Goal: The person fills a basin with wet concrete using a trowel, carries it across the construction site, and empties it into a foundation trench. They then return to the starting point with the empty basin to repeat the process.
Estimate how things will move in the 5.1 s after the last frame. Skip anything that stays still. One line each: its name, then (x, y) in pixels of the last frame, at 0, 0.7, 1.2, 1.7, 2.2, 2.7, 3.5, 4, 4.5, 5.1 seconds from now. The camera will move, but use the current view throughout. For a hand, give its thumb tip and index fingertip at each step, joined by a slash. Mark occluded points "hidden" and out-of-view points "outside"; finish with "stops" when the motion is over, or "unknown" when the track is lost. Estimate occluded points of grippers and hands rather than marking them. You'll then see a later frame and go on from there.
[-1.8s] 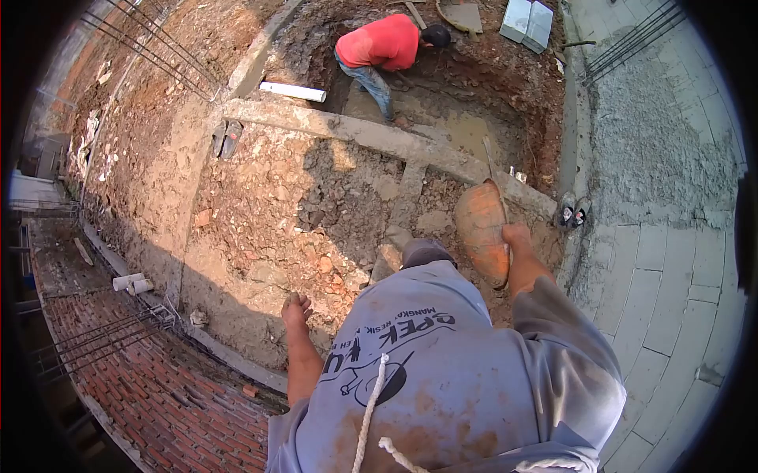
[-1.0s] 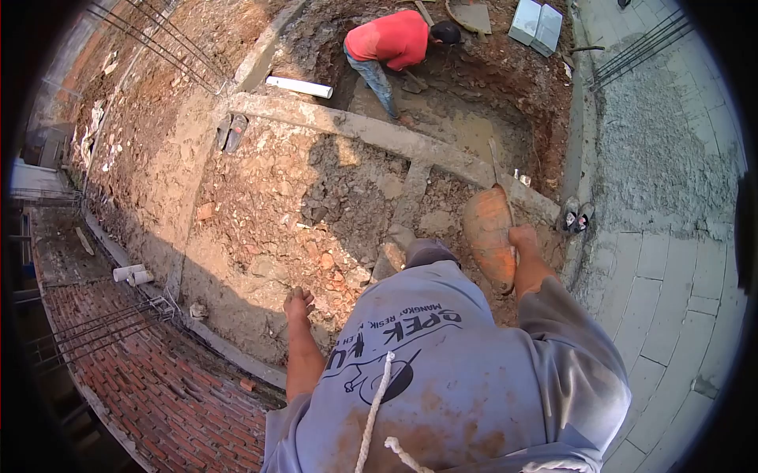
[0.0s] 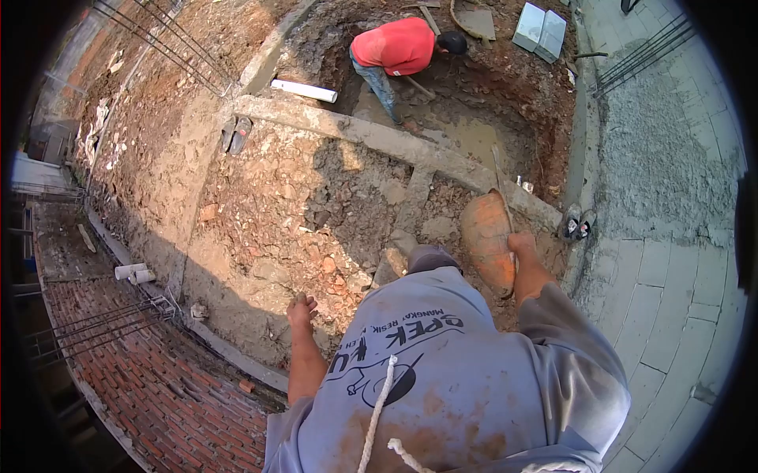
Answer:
muddy orange basin: (487, 241) (487, 238) (486, 238) (487, 238) (487, 238) (488, 240) (488, 236) (467, 200) (476, 216) (483, 321)
left hand: (303, 293)/(303, 294) (305, 291)/(304, 291) (305, 292)/(306, 293) (304, 290)/(307, 292) (305, 290)/(308, 291) (307, 289)/(308, 289) (303, 285)/(301, 288) (311, 283)/(311, 288) (298, 277)/(300, 279) (285, 281)/(288, 282)
right hand: (514, 236)/(518, 236) (513, 235)/(518, 234) (513, 235)/(514, 240) (514, 234)/(518, 237) (514, 236)/(514, 240) (514, 239)/(517, 237) (511, 228)/(515, 229) (490, 189)/(494, 189) (506, 221)/(510, 222) (509, 320)/(510, 317)

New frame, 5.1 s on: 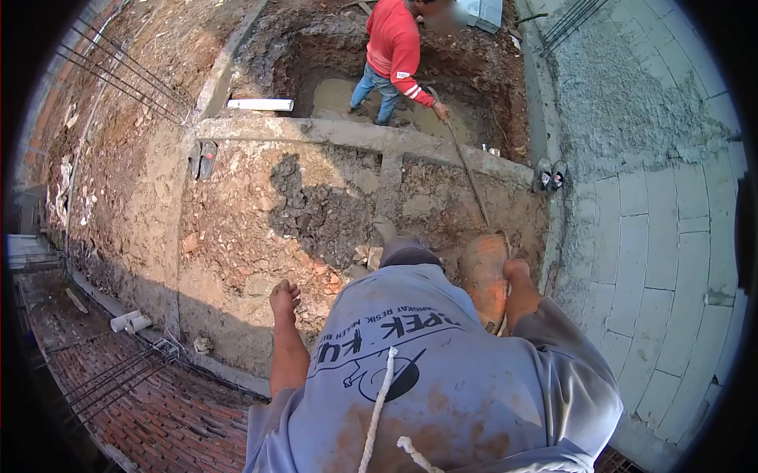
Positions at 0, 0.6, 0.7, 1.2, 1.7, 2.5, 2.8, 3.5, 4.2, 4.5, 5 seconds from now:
muddy orange basin: (484, 278) (477, 248) (474, 242) (464, 221) (409, 163) (406, 116) (392, 108) (355, 95) (376, 88) (368, 87) (380, 92)
left hand: (285, 280)/(288, 282) (285, 267)/(287, 268) (286, 268)/(288, 270) (295, 258)/(295, 260) (372, 170)/(361, 144) (372, 109)/(372, 106) (362, 96)/(363, 94) (332, 87)/(335, 82) (352, 80)/(349, 80) (343, 78)/(339, 81) (354, 82)/(350, 85)
right hand: (509, 270)/(510, 268) (502, 249)/(501, 251) (500, 244)/(499, 245) (490, 217)/(493, 216) (452, 165)/(451, 160) (433, 98)/(421, 88) (426, 93)/(415, 85) (392, 80)/(387, 75) (427, 92)/(427, 71) (438, 110)/(441, 91) (444, 117)/(448, 104)

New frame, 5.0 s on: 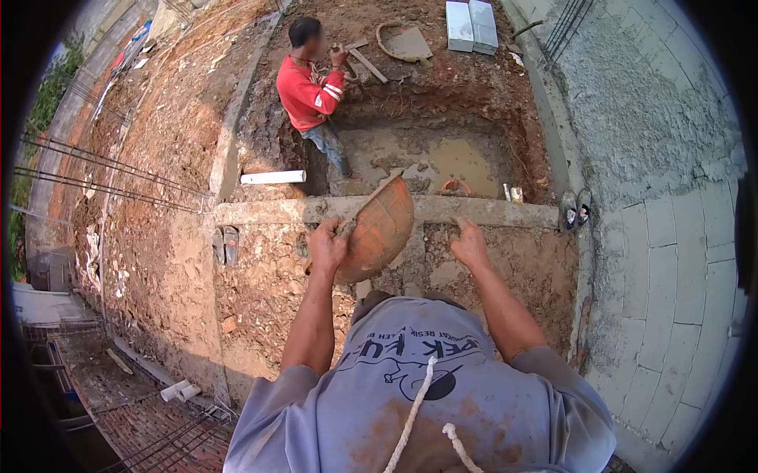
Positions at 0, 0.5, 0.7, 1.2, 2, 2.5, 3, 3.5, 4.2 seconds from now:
right hand: (451, 236)/(455, 216) (456, 240)/(461, 223) (456, 242)/(458, 224) (458, 245)/(459, 229) (461, 251)/(459, 234) stops

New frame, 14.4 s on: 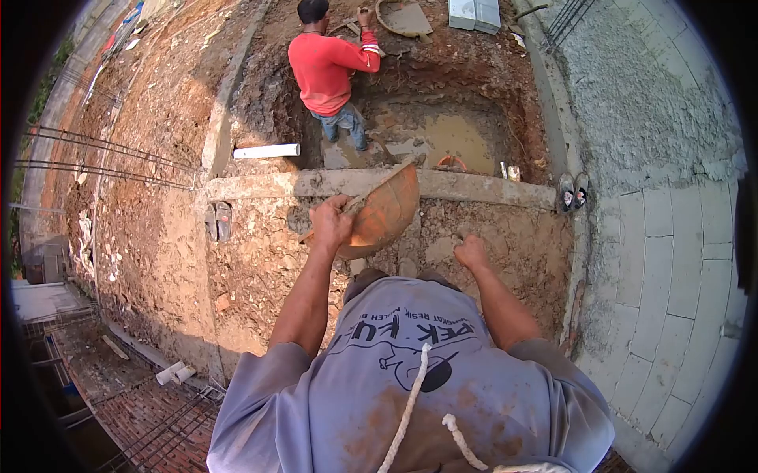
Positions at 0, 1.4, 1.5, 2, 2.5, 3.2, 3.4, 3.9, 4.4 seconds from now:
muddy orange basin: (381, 212) (333, 201) (334, 201) (340, 193) (338, 196) (344, 192) stops
left hand: (356, 209)/(353, 205) (312, 199)/(310, 192) (314, 194)/(314, 189) (312, 192)/(317, 183) (310, 193)/(316, 182) (314, 191)/(321, 181) (315, 192)/(321, 181) (316, 192)/(323, 183) (319, 193)/(327, 184)
right hand: (462, 248)/(463, 240) (430, 240)/(437, 233) (429, 240)/(433, 230) (427, 242)/(434, 236) (429, 244)/(434, 233) (432, 248)/(441, 246) (432, 248)/(440, 248) (433, 250)/(439, 242) (437, 253)/(443, 247)

